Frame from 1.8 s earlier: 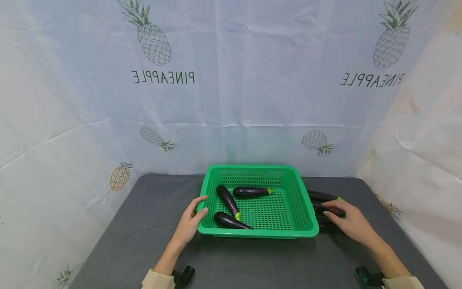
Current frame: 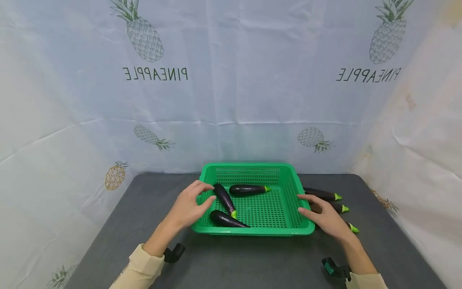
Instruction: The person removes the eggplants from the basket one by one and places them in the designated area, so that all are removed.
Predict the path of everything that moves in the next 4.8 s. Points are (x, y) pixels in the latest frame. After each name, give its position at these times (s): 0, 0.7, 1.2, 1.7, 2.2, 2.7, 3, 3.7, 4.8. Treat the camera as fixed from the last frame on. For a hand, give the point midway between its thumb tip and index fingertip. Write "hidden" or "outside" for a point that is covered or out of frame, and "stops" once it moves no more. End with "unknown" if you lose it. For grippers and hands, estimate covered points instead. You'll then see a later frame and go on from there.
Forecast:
dark purple eggplant: (229, 221) (229, 221) (229, 221) (233, 223) (233, 223) (233, 220) (231, 217) (226, 211) (187, 193)
left hand: (214, 197) (238, 208) (241, 217) (242, 227) (240, 229) (243, 223) (240, 218) (232, 210) (191, 190)

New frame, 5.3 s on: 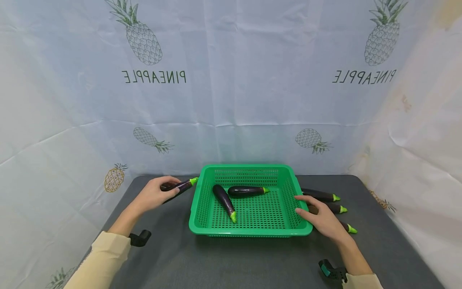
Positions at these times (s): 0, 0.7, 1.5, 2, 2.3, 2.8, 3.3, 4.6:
dark purple eggplant: (174, 191) (175, 197) (179, 199) stops
left hand: (178, 188) (176, 197) (183, 201) (180, 195) (177, 187) (185, 182) (208, 181) (251, 176)

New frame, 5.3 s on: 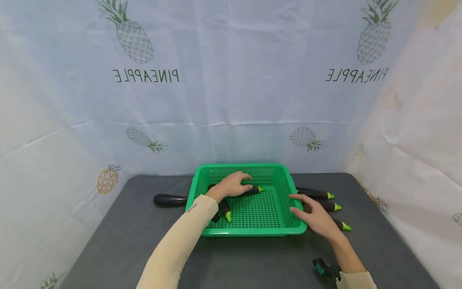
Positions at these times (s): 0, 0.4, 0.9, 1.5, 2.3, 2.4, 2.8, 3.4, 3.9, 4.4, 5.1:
dark purple eggplant: (244, 191) (244, 191) (244, 190) (243, 183) (230, 184) (227, 185) (213, 184) (190, 186) (174, 189) (164, 196) (168, 210)
left hand: (253, 185) (252, 191) (253, 191) (250, 184) (237, 186) (234, 185) (218, 184) (194, 187) (178, 189) (169, 195) (175, 210)

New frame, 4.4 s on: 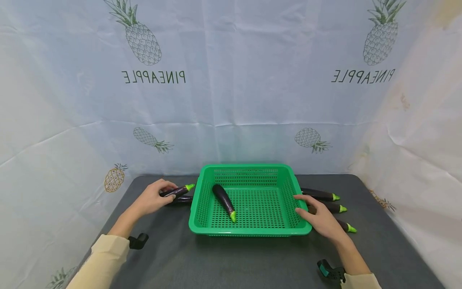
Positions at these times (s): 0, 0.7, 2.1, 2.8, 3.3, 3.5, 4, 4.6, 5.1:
dark purple eggplant: (170, 194) (173, 209) stops
left hand: (174, 194) (180, 209) (178, 200) (190, 189) (210, 188) (218, 190) (230, 195) (234, 192) (235, 192)

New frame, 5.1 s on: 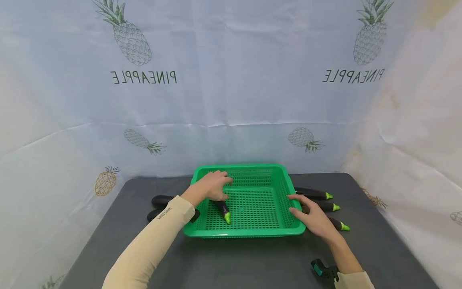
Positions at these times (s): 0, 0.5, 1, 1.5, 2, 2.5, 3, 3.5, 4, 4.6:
dark purple eggplant: (220, 205) (221, 205) (225, 200) (227, 199) (229, 199) (225, 194) (219, 190) (206, 188) (192, 188) (176, 192)
left hand: (230, 193) (230, 203) (232, 206) (234, 211) (237, 206) (235, 199) (231, 195) (217, 190) (203, 189) (185, 191)

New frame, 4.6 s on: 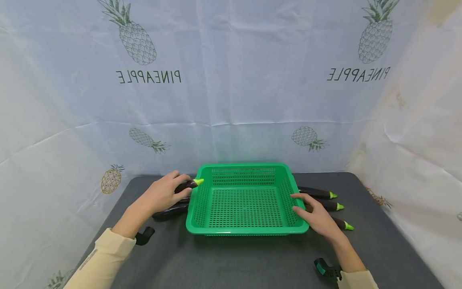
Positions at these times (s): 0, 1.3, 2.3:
dark purple eggplant: (180, 189) (168, 215) (171, 219)
left hand: (189, 189) (180, 214) (185, 216)

